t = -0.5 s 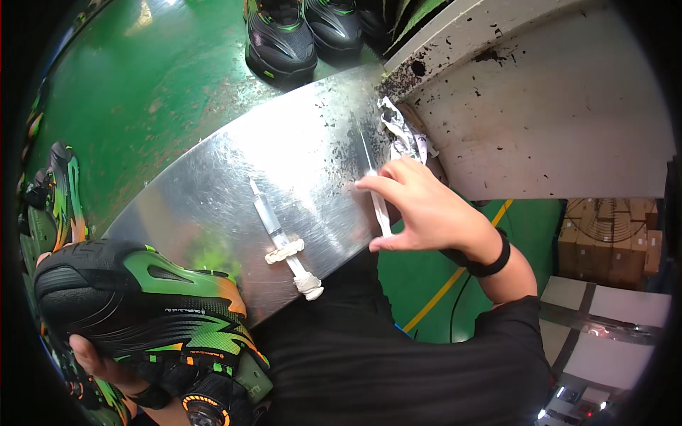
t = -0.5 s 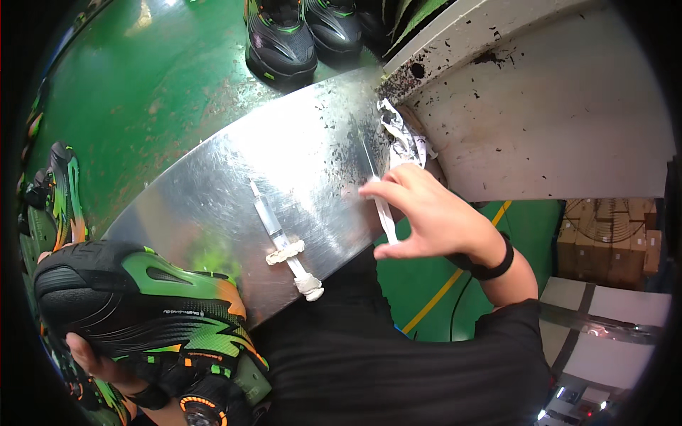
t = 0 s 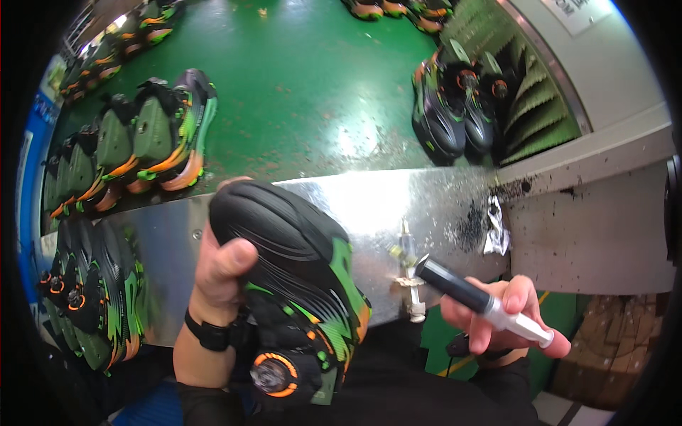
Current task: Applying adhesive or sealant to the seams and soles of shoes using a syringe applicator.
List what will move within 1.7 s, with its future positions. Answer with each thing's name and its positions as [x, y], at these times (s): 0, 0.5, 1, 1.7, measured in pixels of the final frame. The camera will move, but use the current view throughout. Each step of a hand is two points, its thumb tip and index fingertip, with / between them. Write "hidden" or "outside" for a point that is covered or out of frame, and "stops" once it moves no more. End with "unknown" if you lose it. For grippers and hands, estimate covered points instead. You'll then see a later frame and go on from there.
black, green and orange shoe: [293, 288] [286, 311] [283, 302] [287, 280]
syringe with black adhesive: [474, 299] [390, 316] [407, 320] [408, 320]
left hand: [247, 251]/[267, 189] [282, 322]/[274, 218] [270, 297]/[266, 203] [241, 250]/[266, 191]
right hand: [568, 352]/[513, 308] [561, 374]/[425, 345] [539, 394]/[437, 348] [510, 385]/[425, 341]

